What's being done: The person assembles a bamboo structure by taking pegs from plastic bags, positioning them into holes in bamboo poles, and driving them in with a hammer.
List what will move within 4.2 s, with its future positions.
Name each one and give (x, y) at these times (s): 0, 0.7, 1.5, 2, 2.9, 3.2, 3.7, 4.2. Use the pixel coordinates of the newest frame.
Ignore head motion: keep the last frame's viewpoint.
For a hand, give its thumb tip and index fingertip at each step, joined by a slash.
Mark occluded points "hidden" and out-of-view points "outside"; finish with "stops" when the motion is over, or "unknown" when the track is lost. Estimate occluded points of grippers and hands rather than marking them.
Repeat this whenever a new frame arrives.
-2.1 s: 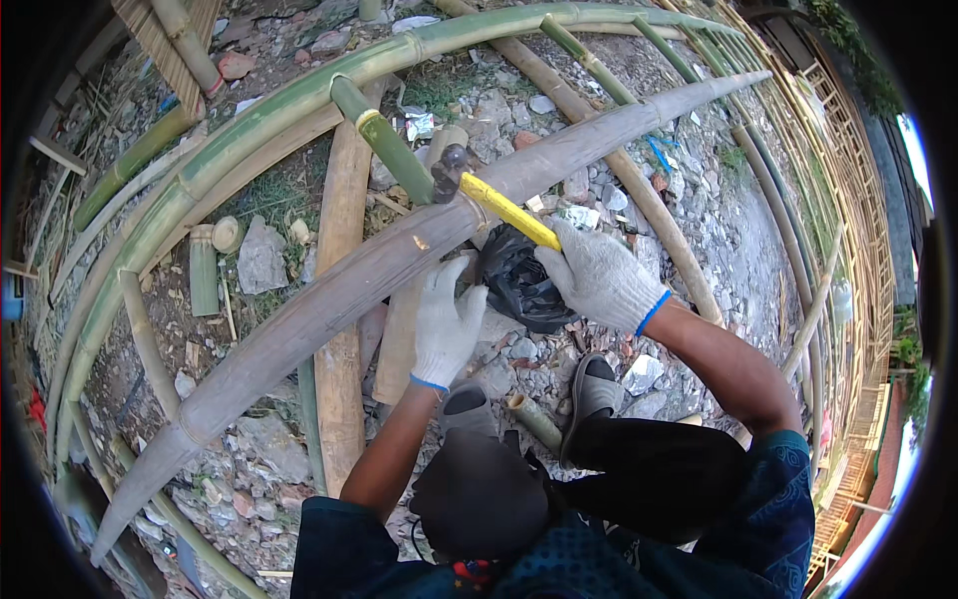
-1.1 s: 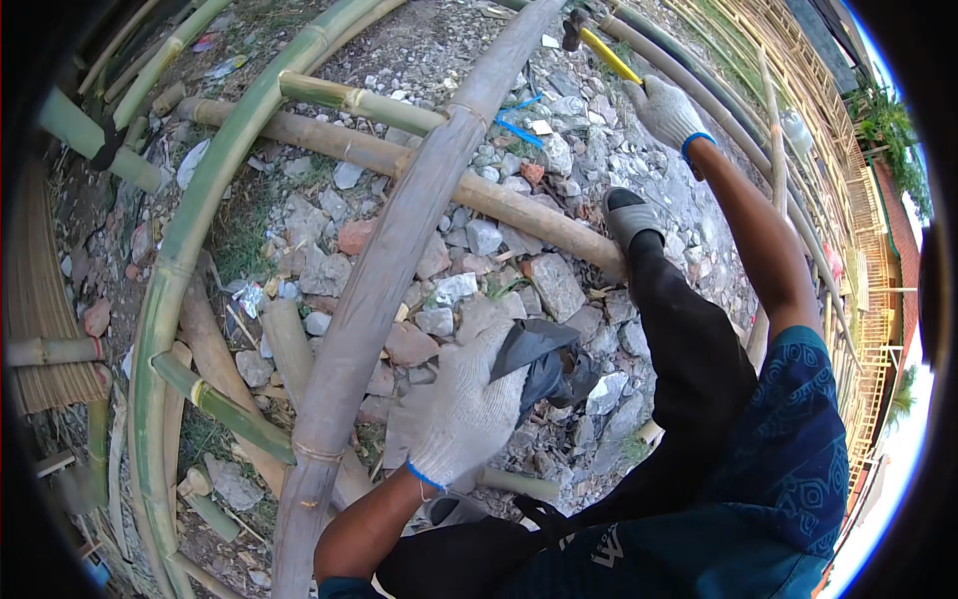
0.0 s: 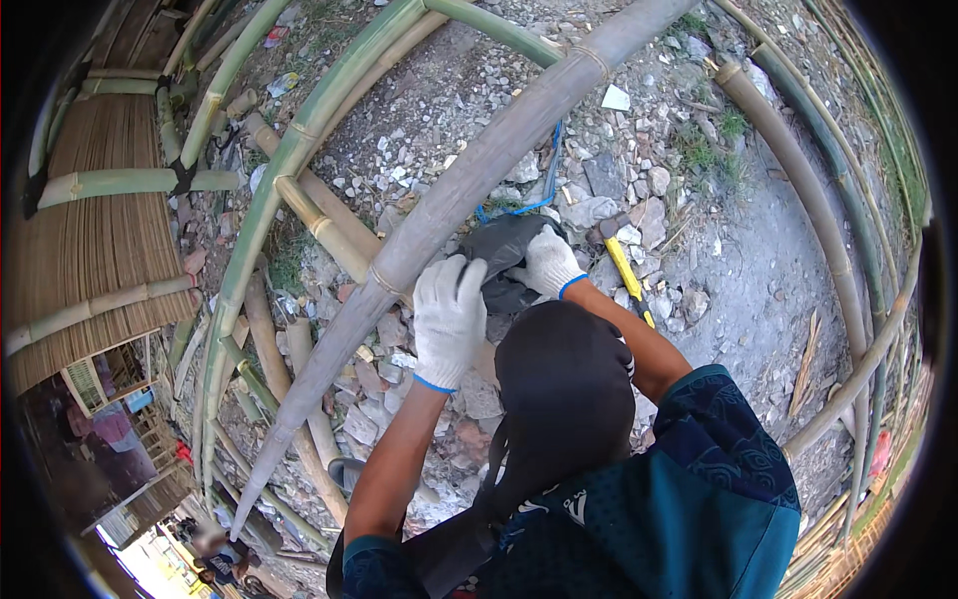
yellow-handled hammer: (624, 270) (624, 270) (617, 255) (629, 259) (432, 243) (420, 255) (425, 263) (442, 244)
black plastic bag of nails: (504, 258) (495, 258) (524, 256) (509, 262) stops
left hand: (472, 291)/(473, 257) (496, 289)/(484, 286) (503, 259)/(501, 258) (488, 261)/(486, 252) (375, 282)/(371, 275) (376, 280)/(373, 275) (377, 284)/(372, 278) (351, 299)/(329, 285)
right hand: (515, 268)/(530, 255) (515, 261)/(512, 254) (606, 283)/(609, 270) (637, 294)/(646, 274) (453, 299)/(444, 266) (435, 309)/(420, 275) stops

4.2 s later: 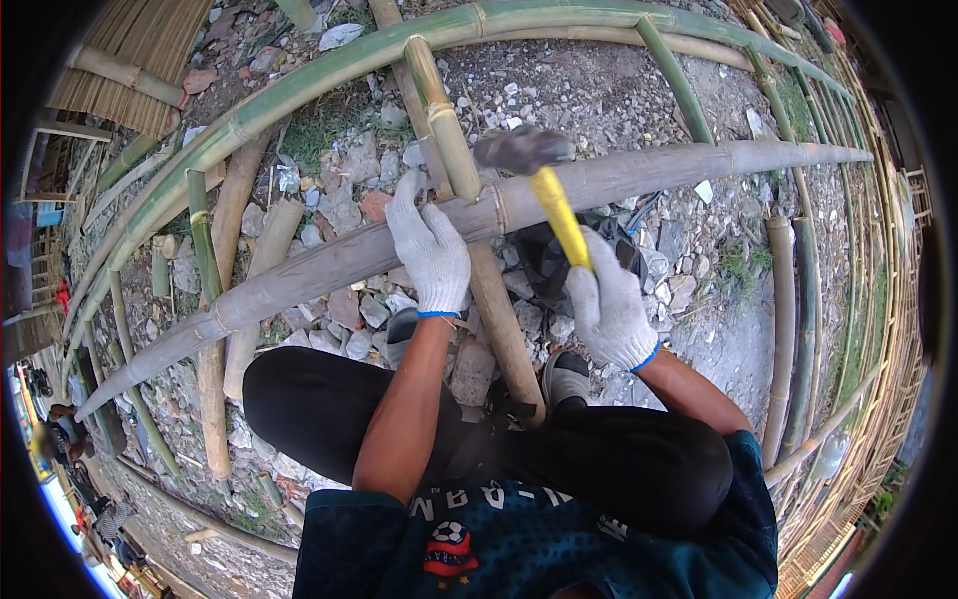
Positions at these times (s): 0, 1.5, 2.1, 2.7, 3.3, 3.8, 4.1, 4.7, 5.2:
yellow-handled hammer: (560, 214) (645, 336) (623, 319) (636, 313) (623, 229) (647, 238) (638, 253) (620, 99) (480, 53)
metal nail: hidden hidden hidden (568, 251) (606, 253) (605, 265) hidden hidden hidden
left hand: (433, 208)/(417, 177) (551, 278)/(550, 275) (561, 259)/(559, 257) (574, 255)/(569, 247) (601, 251)/(597, 240) (594, 261)/(595, 258) (539, 175)/(533, 164) (393, 24)/(393, 20) (406, 39)/(404, 38)
right hand: (571, 272)/(572, 229) (641, 366)/(649, 355) (627, 357)/(635, 339) (637, 349)/(643, 333) (595, 280)/(601, 269) (603, 277)/(605, 278) (610, 282)/(614, 289) (612, 147)/(620, 147) (486, 82)/(498, 62)

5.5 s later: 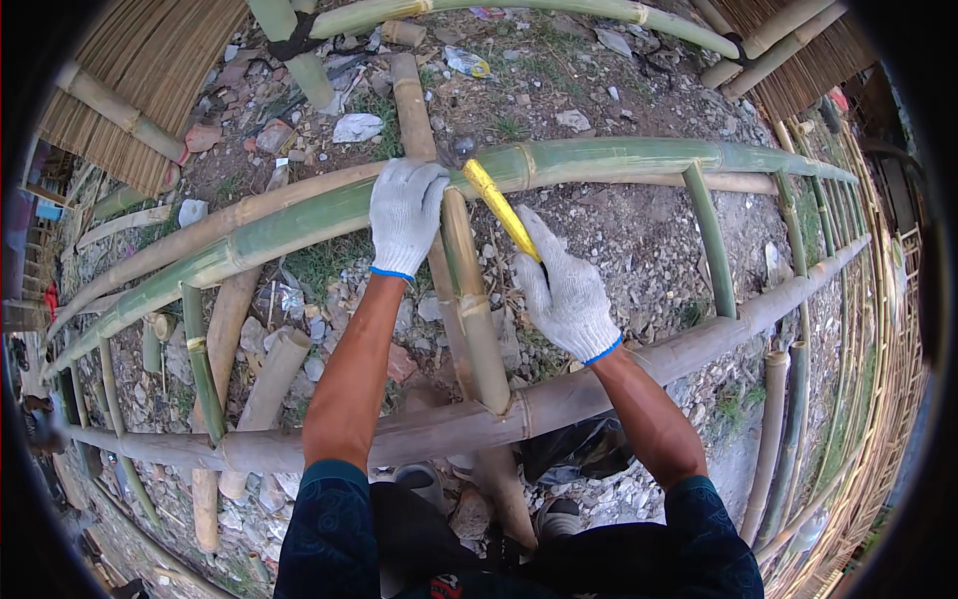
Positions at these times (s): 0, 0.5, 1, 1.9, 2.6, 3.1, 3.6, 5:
yellow-handled hammer: (500, 208) (509, 214) (511, 213) (505, 207) (504, 185) (669, 297) (639, 410) (853, 313)
black plastic bag of nails: (575, 448) (575, 448) (575, 448) (575, 448) (575, 448) (575, 448) (578, 446) (844, 325)
left hand: (442, 182)/(438, 176) (446, 180)/(441, 175) (447, 180)/(440, 174) (435, 185)/(430, 150) (415, 180)/(416, 133) (433, 153)/(403, 118) (524, 485)/(547, 420) (810, 317)/(803, 311)
right hand: (521, 263)/(530, 207) (530, 268)/(538, 211) (525, 265)/(528, 211) (521, 258)/(528, 211) (514, 242)/(523, 201) (665, 354)/(684, 362) (611, 448)/(637, 414) (838, 324)/(842, 322)

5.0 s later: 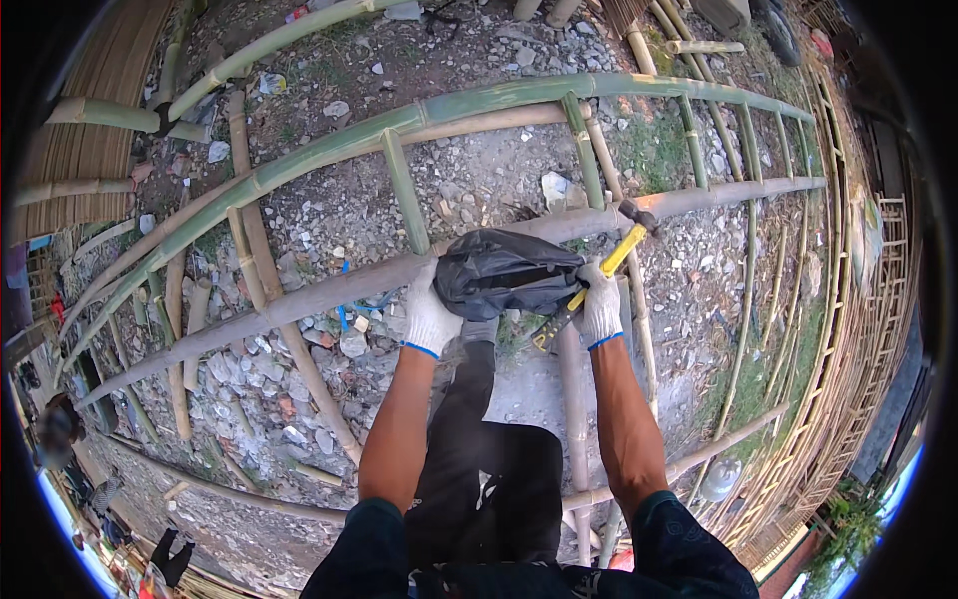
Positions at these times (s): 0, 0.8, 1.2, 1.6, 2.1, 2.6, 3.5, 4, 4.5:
yellow-handled hammer: (614, 259) (575, 158) (534, 167) (542, 170) (537, 170) (552, 168) (616, 226) (614, 224) (613, 216)
black plastic bag of nails: (509, 274) (519, 175) (507, 190) (514, 184) stops
metal nail: hidden hidden hidden hidden hidden (513, 183) (566, 187) (596, 228) (599, 227)
left hand: (441, 262)/(460, 253) (484, 177)/(471, 174) (498, 200)/(500, 196) (502, 187)/(495, 169) (503, 189)/(491, 187) (515, 184)/(507, 185) (560, 183)/(556, 180) (595, 229)/(589, 218) (599, 229)/(596, 223)
right hand: (577, 268)/(585, 267) (557, 176)/(562, 178) (524, 173)/(518, 182) (531, 175)/(529, 185) (528, 182)/(526, 187) (539, 180)/(534, 178) (600, 238)/(595, 232) (597, 233)/(593, 238) (604, 231)/(607, 232)

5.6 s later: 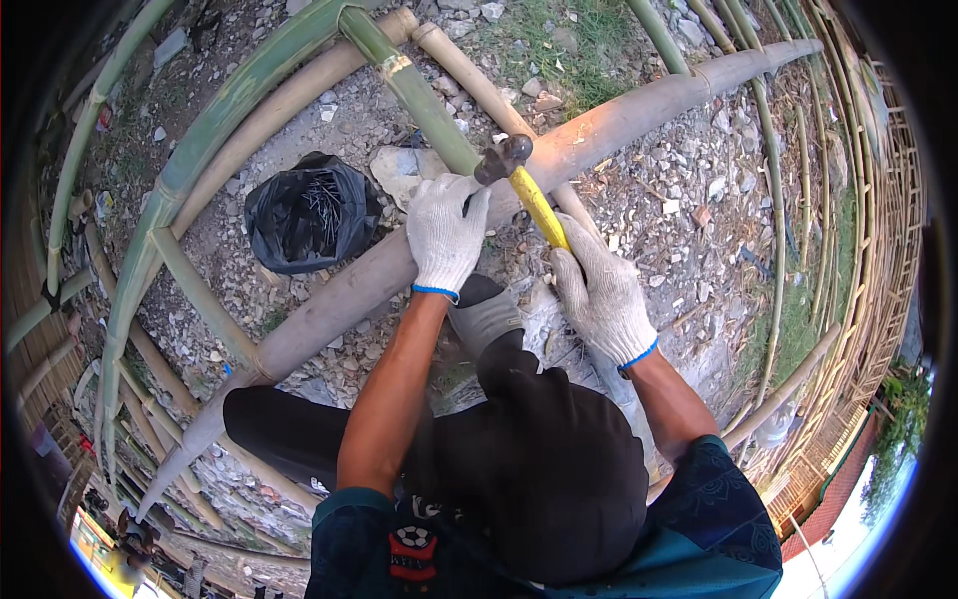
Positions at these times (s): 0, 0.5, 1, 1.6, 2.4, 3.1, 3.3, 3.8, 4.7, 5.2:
yellow-handled hammer: (537, 205) (562, 204) (545, 182) (511, 206) (408, 10) outside outside (407, 2) outside (391, 38)
left hand: (483, 192)/(478, 185) (433, 195)/(417, 172) (417, 225)/(420, 209) (373, 128)/(369, 108) (341, 5)/(336, 2) (343, 3)/(337, 2) (341, 8)/(337, 6) (305, 23)/outside (316, 212)/(313, 203) (320, 205)/(320, 203)
right hand: (565, 253)/(567, 215) (575, 254)/(575, 213) (562, 243)/(566, 194) (535, 248)/(536, 210) (421, 49)/(429, 28) (410, 27)/(430, 22) (417, 26)/(435, 22) (420, 25)/(435, 14) (396, 10)/(421, 10) (399, 76)/(422, 79)

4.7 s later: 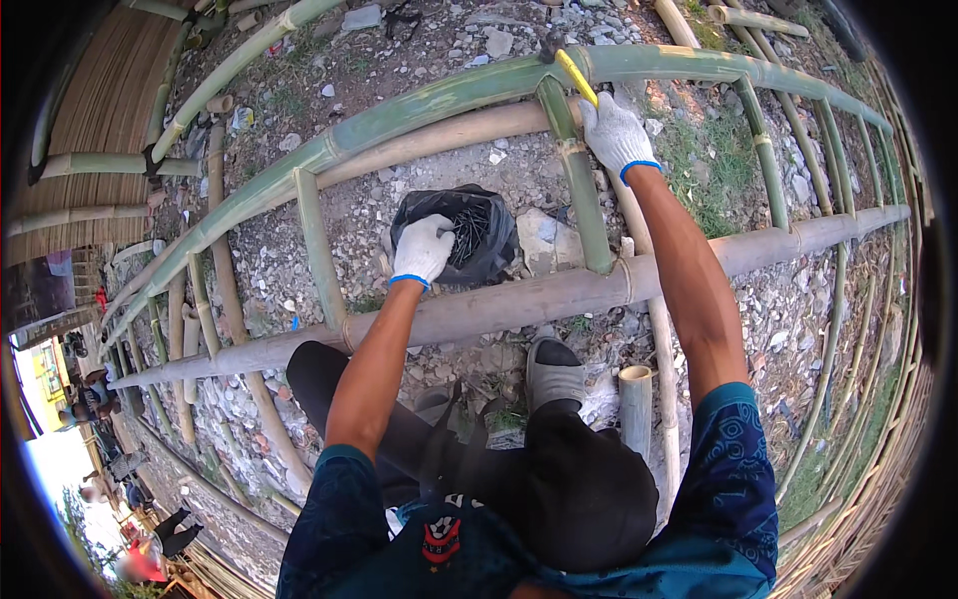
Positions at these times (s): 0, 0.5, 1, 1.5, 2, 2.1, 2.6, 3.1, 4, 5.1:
yellow-handled hammer: (576, 78) (584, 134) (423, 111) (332, 144) (332, 143) (323, 158) (325, 158) (322, 154) (554, 216) (376, 305)
left hand: (454, 237)/(452, 228) (458, 233)/(458, 231) (352, 191)/(363, 191) (308, 159)/(307, 156) (309, 157)/(309, 153) (310, 158)/(309, 155) (242, 194)/(239, 187) (258, 242)/(260, 232) (458, 224)/(454, 222) (334, 329)/(332, 320)
right hand: (583, 102)/(600, 109) (582, 168)/(592, 175) (428, 146)/(450, 165) (339, 171)/(364, 163) (339, 172)/(360, 164) (337, 174)/(357, 164) (338, 178)/(356, 168) (336, 173)/(356, 161) (556, 258)/(567, 254) (391, 339)/(417, 321)

